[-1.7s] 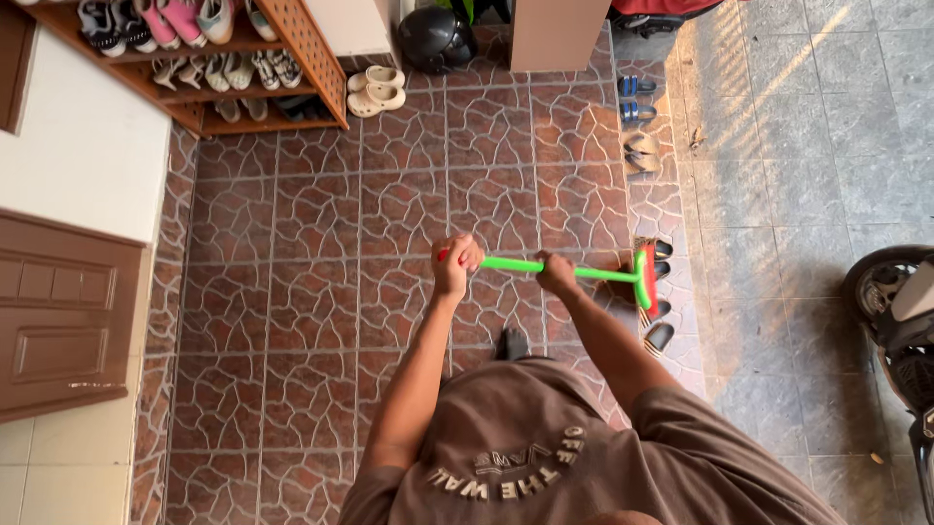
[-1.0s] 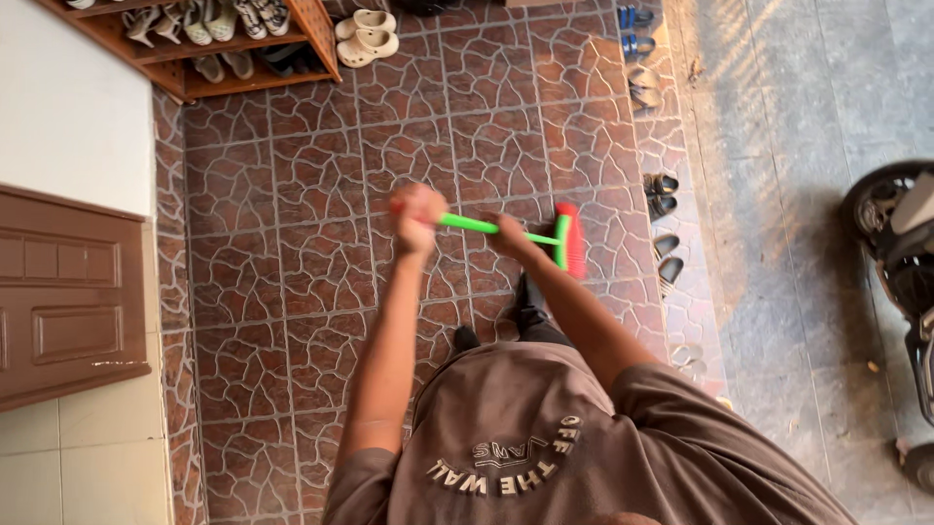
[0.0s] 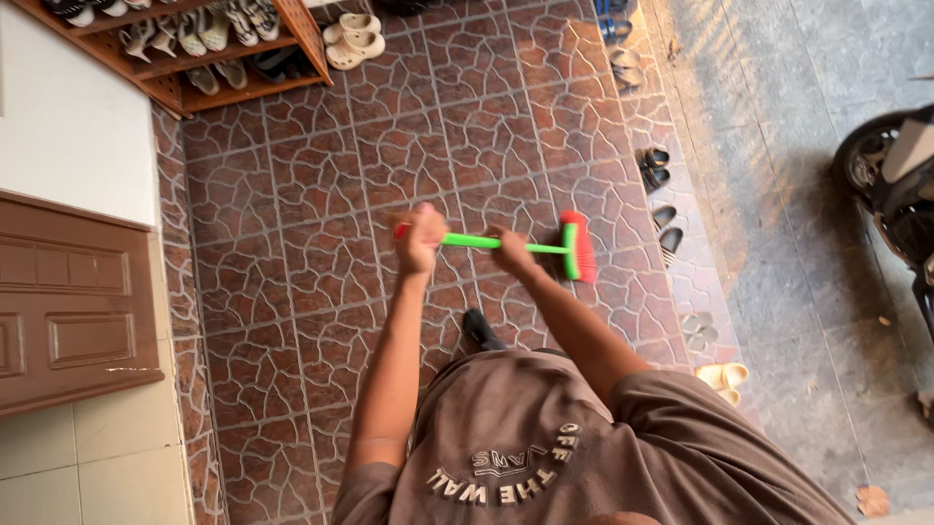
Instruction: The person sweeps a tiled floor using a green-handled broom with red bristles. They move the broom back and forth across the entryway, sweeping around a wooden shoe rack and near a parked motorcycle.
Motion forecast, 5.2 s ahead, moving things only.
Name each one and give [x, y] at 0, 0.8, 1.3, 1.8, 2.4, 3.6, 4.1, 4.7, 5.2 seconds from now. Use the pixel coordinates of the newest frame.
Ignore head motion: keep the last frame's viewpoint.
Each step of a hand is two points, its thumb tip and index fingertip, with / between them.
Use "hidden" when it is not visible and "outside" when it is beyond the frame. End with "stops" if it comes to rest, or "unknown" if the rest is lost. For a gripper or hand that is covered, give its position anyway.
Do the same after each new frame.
green broom with red bristles: [504, 244] [445, 240] [543, 281] [419, 304] [535, 353] [388, 346] [384, 327] [344, 312] [276, 373]
left hand: [423, 208]/[420, 240] [346, 225]/[349, 259] [460, 285]/[454, 314] [301, 311]/[313, 338] [437, 353]/[438, 382] [242, 408]/[264, 432] [260, 343]/[269, 363] [179, 366]/[197, 396] [106, 394]/[129, 417]
right hand: [490, 242]/[482, 236] [437, 240]/[429, 224] [533, 278]/[527, 266] [396, 310]/[406, 285] [518, 343]/[512, 336] [383, 345]/[375, 315] [378, 317]/[367, 299] [354, 301]/[341, 279] [292, 356]/[275, 341]

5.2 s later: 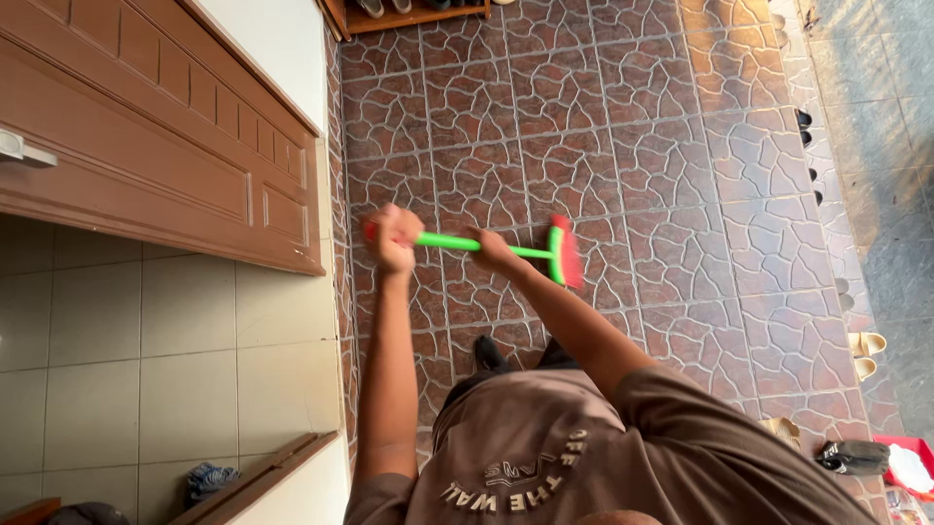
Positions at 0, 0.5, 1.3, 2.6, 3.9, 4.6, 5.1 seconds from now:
green broom with red bristles: [482, 245] [516, 217] [567, 216] [362, 115] [409, 108] [409, 55] [481, 130]
left hand: [387, 211]/[393, 239] [425, 224]/[421, 251] [467, 203]/[465, 231] [234, 80]/[243, 103] [314, 56]/[316, 89] [318, 66]/[318, 96] [395, 105]/[396, 133]
right hand: [471, 247]/[457, 231] [500, 220]/[501, 207] [540, 222]/[535, 211] [366, 123]/[363, 109] [414, 123]/[398, 109] [399, 83]/[392, 66] [474, 140]/[460, 129]

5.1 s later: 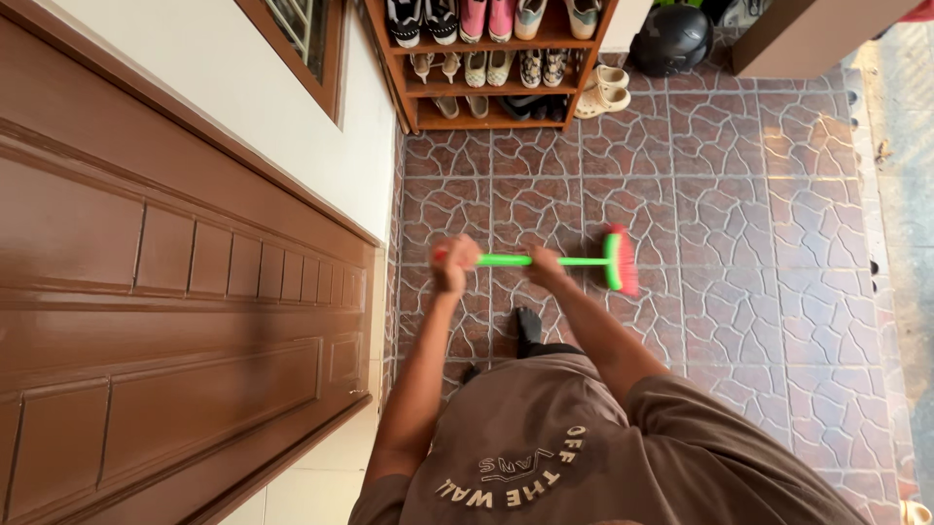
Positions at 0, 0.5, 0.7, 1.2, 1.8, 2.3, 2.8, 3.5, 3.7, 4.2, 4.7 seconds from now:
green broom with red bristles: [540, 261] [463, 228] [431, 244] [541, 320] [470, 307] [588, 365] [477, 327] [491, 345] [442, 360] [523, 450] [504, 390]
left hand: [462, 239]/[458, 264] [369, 229]/[363, 258] [346, 224]/[341, 254] [465, 281]/[458, 305] [398, 272]/[391, 301] [497, 357]/[501, 378] [408, 299]/[398, 328] [379, 364]/[372, 391] [333, 389]/[334, 412] [435, 410]/[427, 438] [425, 431]/[418, 456]
right hand: [525, 260]/[513, 246] [456, 227]/[448, 211] [428, 237]/[423, 229] [529, 311]/[523, 307] [460, 297]/[454, 289] [567, 358]/[572, 325] [468, 316]/[470, 290] [480, 331]/[485, 310] [436, 340]/[436, 324] [511, 436]/[501, 415] [484, 370]/[488, 353]

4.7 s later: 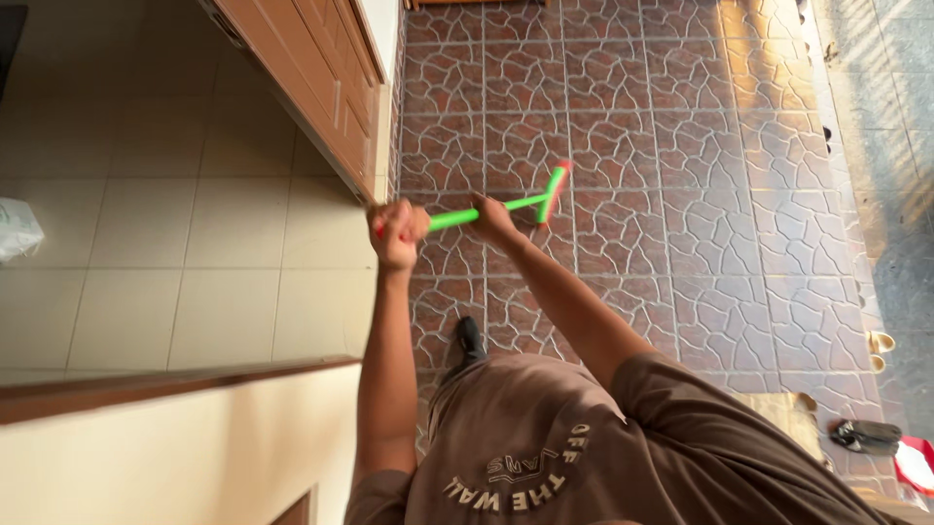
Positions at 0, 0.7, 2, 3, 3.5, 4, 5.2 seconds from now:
green broom with red bristles: [482, 213] [595, 314] [470, 321] [529, 260] [613, 329] [523, 211] [523, 127]
left hand: [401, 207]/[397, 238] [500, 305]/[497, 333] [357, 326]/[361, 352] [504, 270]/[482, 291] [534, 304]/[531, 329] [444, 176]/[434, 208] [463, 67]/[448, 98]
right hand: [467, 218]/[470, 203] [569, 314]/[570, 293] [452, 319]/[449, 314] [497, 263]/[496, 258] [586, 327]/[585, 312] [506, 210]/[502, 195] [509, 134]/[502, 120]

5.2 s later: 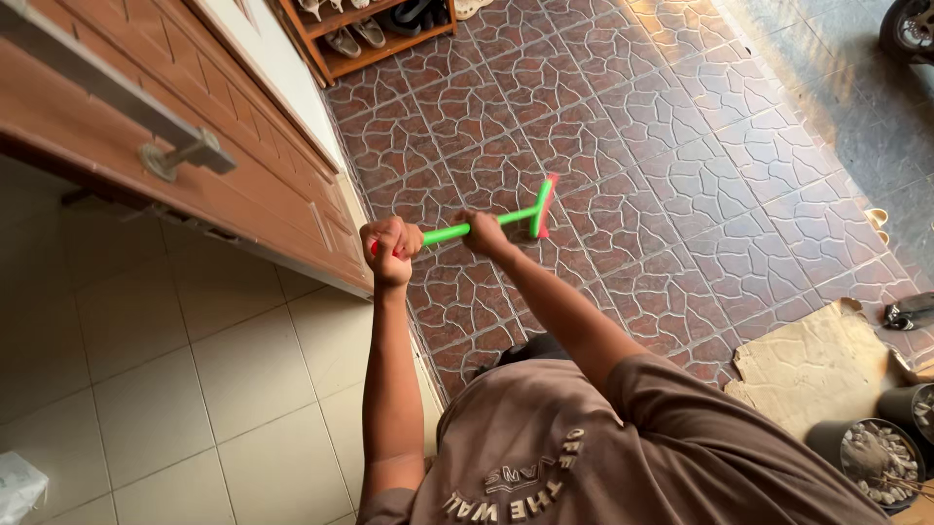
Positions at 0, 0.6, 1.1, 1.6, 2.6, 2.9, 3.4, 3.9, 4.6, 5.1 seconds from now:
green broom with red bristles: [471, 227] [628, 264] [561, 108] [596, 176] [715, 194] [727, 175] [660, 281] [763, 197] [744, 184] [792, 147]
left hand: [392, 223]/[391, 252] [547, 231]/[539, 254] [504, 14]/[496, 50] [531, 96]/[517, 117] [756, 90]/[714, 113] [779, 9]/[742, 43] [730, 200]/[698, 196] [864, 66]/[811, 88] [802, 93]/[760, 103] [848, 15]/[799, 43]
right hand: [462, 228]/[450, 219] [599, 267]/[596, 250] [541, 122]/[541, 114] [571, 167]/[575, 168] [690, 184]/[713, 175] [704, 160]/[721, 162] [639, 261]/[664, 272] [737, 181]/[754, 181] [715, 170]/[755, 166] [763, 133]/[777, 140]

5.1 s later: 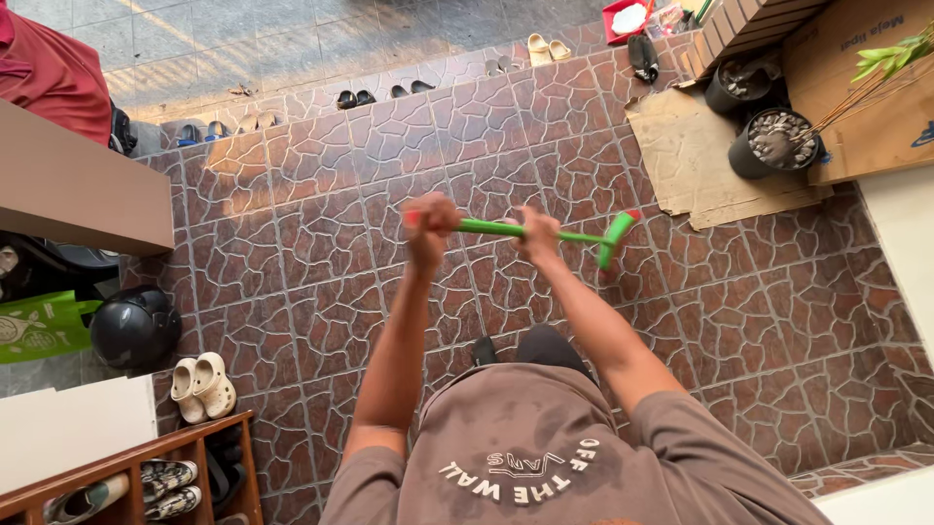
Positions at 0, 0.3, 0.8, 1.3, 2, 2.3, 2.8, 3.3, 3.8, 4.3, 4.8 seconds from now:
green broom with red bristles: [525, 232] [568, 288] [426, 226] [478, 292] [490, 218] [547, 264] [560, 320] [676, 347] [697, 270] [698, 291] [694, 246]
left hand: [423, 206]/[429, 228] [493, 244]/[482, 272] [347, 228]/[359, 231] [369, 220]/[377, 246] [378, 270]/[408, 291] [437, 289]/[460, 308] [498, 403]/[526, 416] [626, 445]/[656, 455] [687, 379]/[718, 383] [678, 393]/[699, 389] [695, 349]/[739, 360]
right hand: [506, 221]/[519, 208] [547, 292]/[564, 261] [416, 222]/[421, 212] [459, 285]/[470, 255] [472, 230]/[482, 229] [535, 274]/[522, 241] [550, 325]/[535, 318] [649, 353]/[633, 355] [674, 285]/[664, 281] [661, 316]/[658, 308] [671, 263]/[645, 263]

